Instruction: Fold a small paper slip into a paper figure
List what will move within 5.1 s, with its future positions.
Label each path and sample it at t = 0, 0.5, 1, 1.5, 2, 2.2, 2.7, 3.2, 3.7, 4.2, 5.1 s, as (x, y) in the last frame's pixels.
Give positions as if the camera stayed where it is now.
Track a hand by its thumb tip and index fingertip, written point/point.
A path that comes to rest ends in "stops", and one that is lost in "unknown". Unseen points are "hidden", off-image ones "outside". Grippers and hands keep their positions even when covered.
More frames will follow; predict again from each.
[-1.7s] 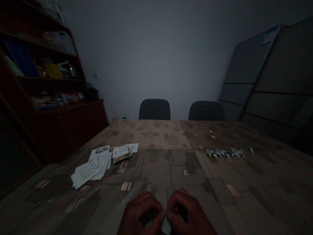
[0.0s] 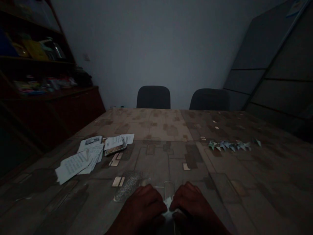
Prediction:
left hand: (164, 211)/(165, 213) (168, 222)/(167, 213) (166, 208)/(162, 217) (165, 211)/(163, 216) (161, 209)/(163, 214) (162, 210)/(164, 214) (161, 208)/(164, 212) (159, 209)/(162, 210) (163, 216)/(169, 212) (163, 217)/(167, 214) (161, 222)/(168, 215)
right hand: (170, 209)/(171, 211) (168, 214)/(170, 212) (168, 213)/(172, 214) (169, 210)/(171, 214) (174, 214)/(173, 213) (175, 213)/(173, 212) (178, 211)/(175, 210) (177, 212)/(173, 209) (177, 209)/(174, 208) (182, 203)/(177, 206) (186, 194)/(182, 204)

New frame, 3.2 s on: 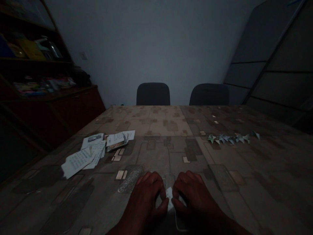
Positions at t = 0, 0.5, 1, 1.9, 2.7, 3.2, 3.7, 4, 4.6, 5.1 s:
small printed paper slip: (169, 197) (169, 197) (170, 198) (170, 198) (168, 197) (168, 200) (168, 203) (166, 203) (166, 202) (168, 202)
left hand: (161, 199)/(164, 200) (165, 204)/(170, 201) (164, 205)/(169, 203) (163, 210)/(170, 204) (160, 205)/(165, 205) (161, 204)/(166, 203) unknown
right hand: (178, 201)/(174, 199) (178, 199)/(175, 198) (183, 193)/(178, 196) (186, 185)/(183, 194) (175, 190)/(170, 188) (175, 194)/(172, 193) (167, 198)/(171, 203) (166, 200)/(171, 202) (168, 209)/(171, 211) (174, 194)/(173, 196)

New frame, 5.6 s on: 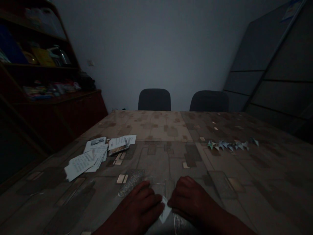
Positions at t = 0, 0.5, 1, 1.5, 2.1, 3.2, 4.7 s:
small printed paper slip: (165, 210) (161, 211) (161, 211) (161, 211) (162, 210) (161, 208) (167, 202)
left hand: (158, 212)/(166, 209) (157, 212)/(164, 213) (150, 225)/(163, 220) (148, 227)/(163, 219) (154, 229)/(164, 223) (154, 217)/(158, 218) (163, 207)/(161, 216)
right hand: (167, 206)/(170, 207) (162, 207)/(166, 211) (166, 211)/(165, 209) (166, 210)/(165, 207) (169, 207)/(165, 203) (168, 208)/(165, 199) (170, 205)/(168, 201)

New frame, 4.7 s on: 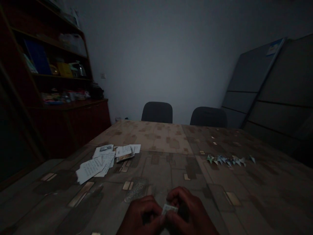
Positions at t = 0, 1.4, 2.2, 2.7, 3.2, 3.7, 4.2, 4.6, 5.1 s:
left hand: (165, 216)/(162, 226) (159, 213)/(154, 225) (164, 209)/(159, 234) (164, 210)/(157, 228) (166, 212)/(158, 231) (164, 210)/(156, 230) (165, 209)/(161, 233) (168, 219)/outside (166, 213)/(164, 212)
right hand: (172, 214)/(170, 210) (174, 207)/(173, 216) (170, 212)/(174, 222) (173, 218)/(169, 198) (172, 216)/(169, 221) (173, 216)/(168, 221) (172, 214)/(171, 221) (173, 217)/(172, 221) (176, 213)/(172, 217)

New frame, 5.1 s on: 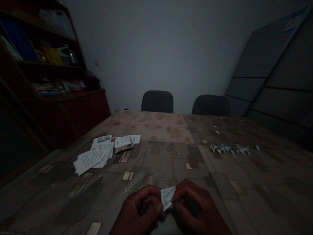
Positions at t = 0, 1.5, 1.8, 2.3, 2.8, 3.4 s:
small printed paper slip: (167, 198) (167, 212) (167, 201) (166, 211) (167, 205) (166, 204)
left hand: (168, 203)/(166, 201) (171, 210)/(162, 208) (173, 209)/(160, 197) (171, 220)/(163, 203) (170, 210)/(161, 223) (167, 212)/(159, 219)
right hand: (178, 203)/(174, 207) (170, 211)/(172, 209) (173, 206)/(174, 203) (171, 210)/(166, 196) (171, 209)/(168, 202) (171, 203)/(167, 201)

